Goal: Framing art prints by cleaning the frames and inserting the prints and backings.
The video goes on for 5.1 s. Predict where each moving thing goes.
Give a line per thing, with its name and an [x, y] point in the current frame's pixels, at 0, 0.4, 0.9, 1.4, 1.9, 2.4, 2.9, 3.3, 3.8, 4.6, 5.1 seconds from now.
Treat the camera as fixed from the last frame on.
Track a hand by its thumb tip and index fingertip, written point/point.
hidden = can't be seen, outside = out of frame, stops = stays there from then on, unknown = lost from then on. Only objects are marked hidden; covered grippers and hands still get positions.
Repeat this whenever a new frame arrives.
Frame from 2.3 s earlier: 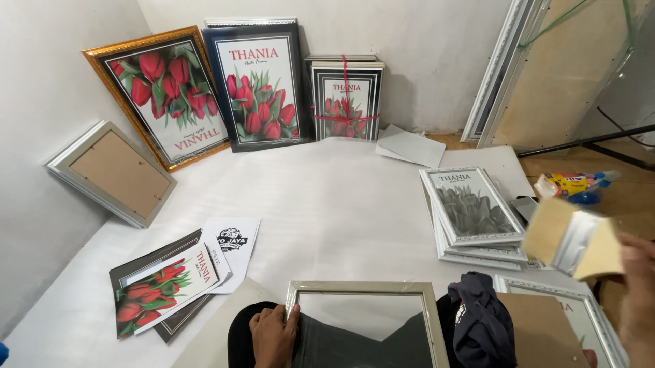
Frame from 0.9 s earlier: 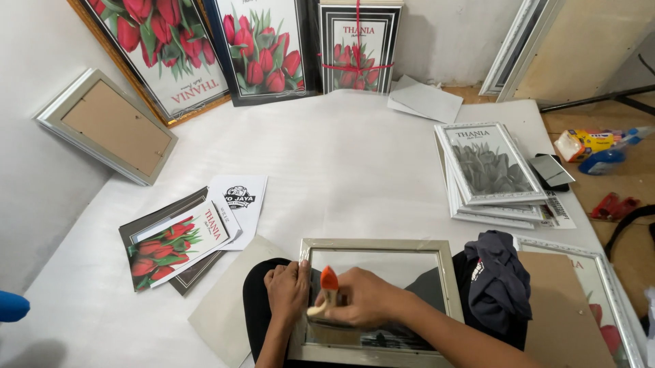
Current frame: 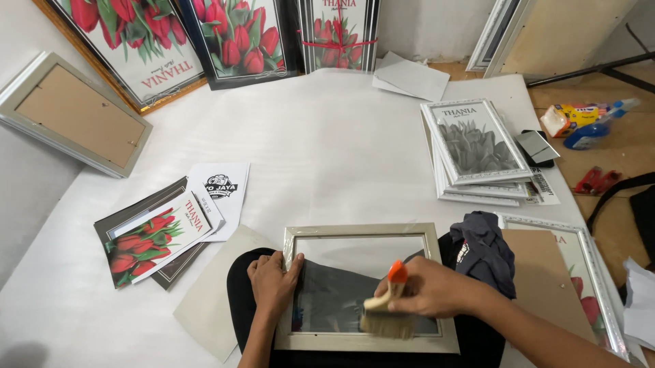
paintbrush with orange-tipped handle: [390, 305] [408, 309] [409, 287] [390, 233] [317, 277] [408, 300] [410, 249] [337, 255] [332, 277] [508, 171] [431, 200]
left hand: [300, 254]/[288, 268] [300, 254]/[287, 265] [300, 254]/[287, 265] [299, 254]/[286, 269] [278, 251]/[287, 266] [295, 252]/[284, 275] [289, 250]/[286, 274] [281, 249]/[287, 271] stops
right hand: [393, 302]/[379, 290] [407, 303]/[395, 293] [411, 280]/[402, 270] [385, 241]/[382, 230] [320, 279]/[315, 269] [411, 302]/[400, 296] [417, 262]/[408, 251] [344, 260]/[332, 250] [341, 291]/[330, 281] [528, 171]/[521, 172] [448, 187]/[446, 188]

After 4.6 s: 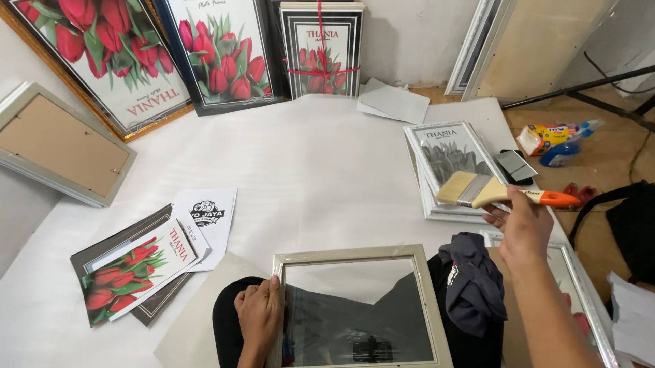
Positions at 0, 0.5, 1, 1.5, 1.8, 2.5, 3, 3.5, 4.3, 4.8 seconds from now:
paintbrush with orange-tipped handle: [491, 191] [420, 220] [395, 240] stops
dark-bordered art print sheet: [156, 301] [156, 301] [156, 301] [156, 301] [156, 301] [156, 301] [156, 301] [147, 279] [316, 292] [350, 319]
left hand: [274, 277]/[279, 297] [274, 276]/[277, 297] [275, 275]/[276, 296] [276, 276]/[275, 299] [273, 276]/[278, 299] [274, 279]/[272, 284] [159, 303]/[158, 305] [119, 298]/[134, 289] [361, 341]/[368, 334] [380, 353]/[378, 322]
right hand: [510, 191]/[504, 192] [436, 207]/[434, 208] [429, 215]/[429, 209] [417, 302]/[424, 283] [401, 300]/[420, 268] [411, 281]/[433, 262] [414, 282]/[433, 263] [415, 281]/[433, 263] [417, 282]/[431, 264] [418, 287]/[430, 263]

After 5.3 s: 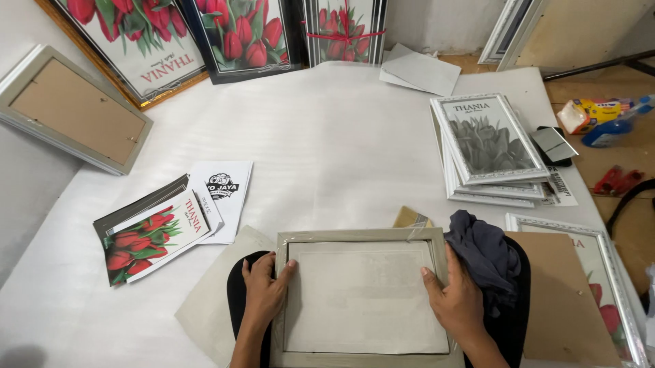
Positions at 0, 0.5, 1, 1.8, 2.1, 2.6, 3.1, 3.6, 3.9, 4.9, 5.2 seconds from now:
dark gray cloth: [483, 256] [483, 256] [483, 256] [433, 226] [415, 230] stops
clear plastic sheet: hidden hidden hidden hidden hidden [400, 214] [379, 213] [355, 225] [356, 239] [354, 290] [360, 289]
right hand: [426, 274]/[450, 245] [426, 275]/[448, 243] [419, 298]/[431, 241] [427, 277]/[429, 248] [436, 228]/[440, 213] [400, 206]/[397, 205] [384, 209]/[385, 200] [412, 254]/[402, 209] [401, 276]/[390, 247] [336, 303]/[339, 274] [300, 276]/[310, 239]

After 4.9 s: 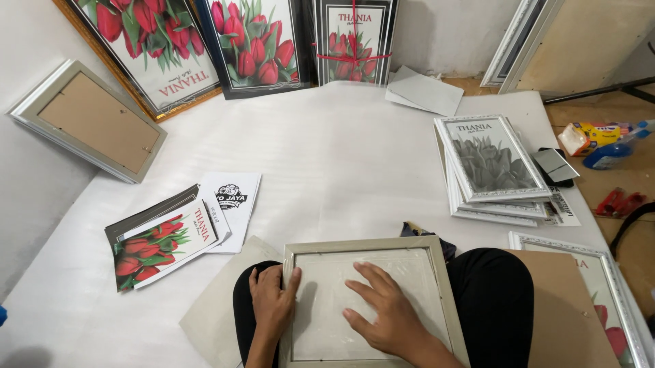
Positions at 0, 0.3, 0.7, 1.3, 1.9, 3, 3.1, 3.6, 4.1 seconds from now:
brown backing board: [566, 310] [566, 310] [566, 310] [566, 310] [566, 310] [564, 317] [562, 317] [558, 318] [526, 220]
left hand: [298, 272]/[289, 274] [307, 280]/[288, 271] [310, 281]/[290, 272] [312, 279]/[291, 271] [309, 278]/[289, 273] [308, 281]/[288, 280] stops
right hand: [347, 314]/[349, 285] [311, 286]/[321, 250] [347, 293]/[363, 256] [508, 308]/[527, 289] [424, 305]/[454, 278] [548, 345]/[558, 364] [548, 349]/outside [567, 365]/[555, 361] [563, 304]/[564, 275]

